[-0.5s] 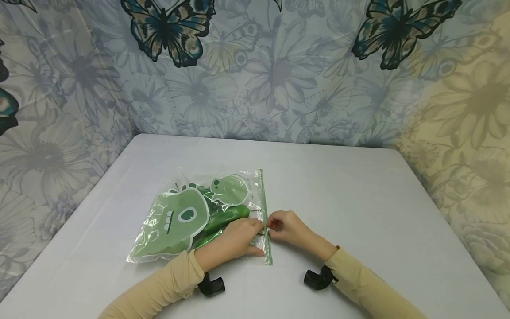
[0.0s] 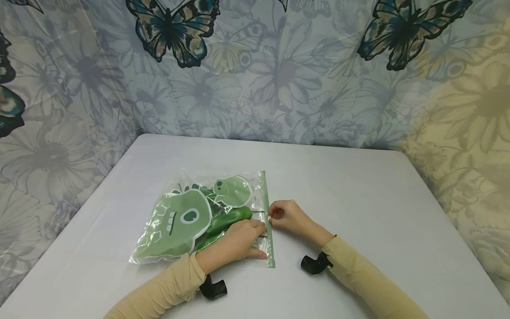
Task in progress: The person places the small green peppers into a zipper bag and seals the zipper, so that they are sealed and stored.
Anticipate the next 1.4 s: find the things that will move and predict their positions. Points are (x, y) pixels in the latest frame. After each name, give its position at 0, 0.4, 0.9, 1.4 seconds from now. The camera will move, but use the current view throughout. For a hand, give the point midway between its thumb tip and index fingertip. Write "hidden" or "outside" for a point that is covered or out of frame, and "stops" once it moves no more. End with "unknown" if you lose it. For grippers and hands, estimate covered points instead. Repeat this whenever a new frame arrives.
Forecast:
right hand: (277, 219) (276, 211) (274, 196) (273, 184)

